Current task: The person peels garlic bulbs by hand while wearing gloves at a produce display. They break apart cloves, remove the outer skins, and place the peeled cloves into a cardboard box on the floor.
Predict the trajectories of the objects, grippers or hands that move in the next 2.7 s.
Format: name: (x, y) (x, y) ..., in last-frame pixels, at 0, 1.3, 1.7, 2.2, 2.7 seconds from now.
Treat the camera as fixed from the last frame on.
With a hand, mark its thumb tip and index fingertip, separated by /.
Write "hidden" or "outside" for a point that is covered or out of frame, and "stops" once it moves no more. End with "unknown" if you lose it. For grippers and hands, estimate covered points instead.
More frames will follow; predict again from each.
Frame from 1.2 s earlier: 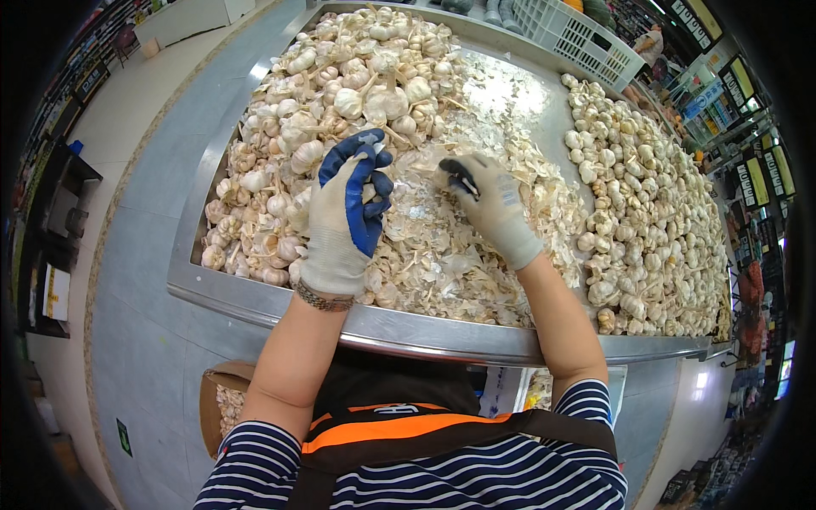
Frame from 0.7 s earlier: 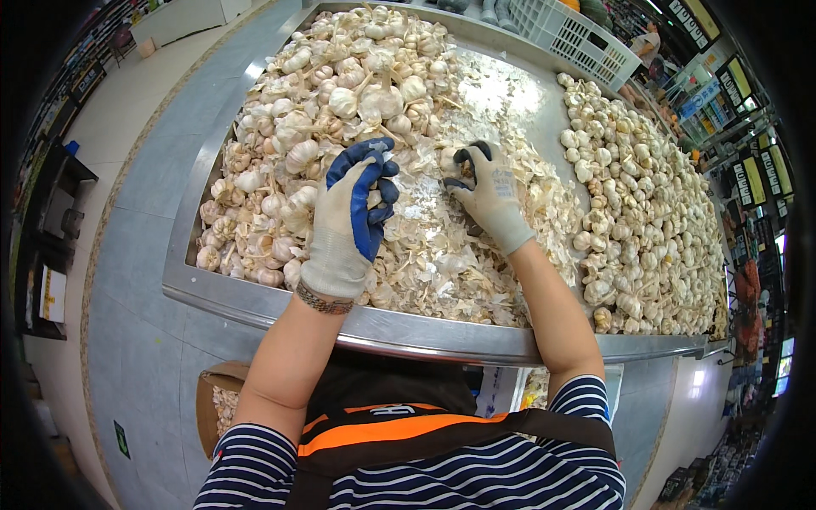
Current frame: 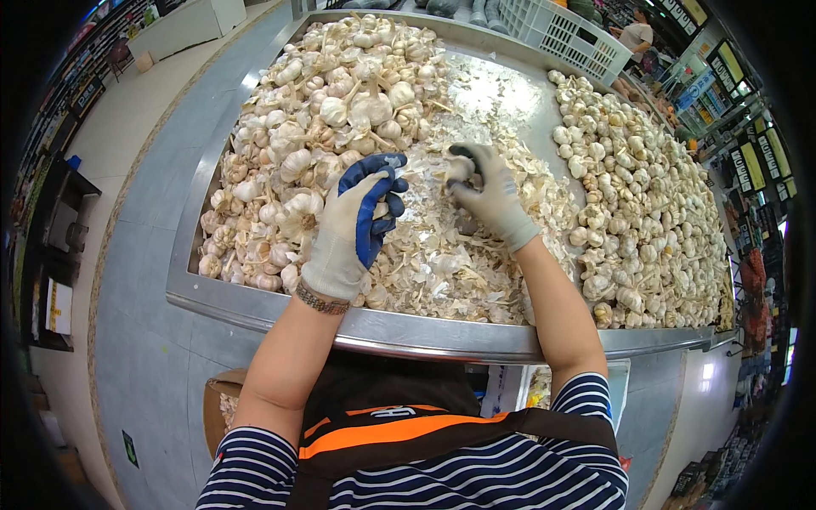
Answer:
garlic bulb: (459, 168) (422, 208) (405, 210) (227, 343) (240, 476)
small metal knife: (388, 173) (400, 200) (382, 197) (204, 324) (230, 486)
left hand: (384, 174)/(400, 161) (412, 188)/(431, 191) (398, 197)/(410, 184) (197, 333)/(220, 296) (224, 482)/(229, 472)
right hand: (452, 181)/(456, 147) (437, 222)/(433, 189) (431, 197)/(429, 169) (418, 189)/(424, 155) (469, 147)/(462, 133)

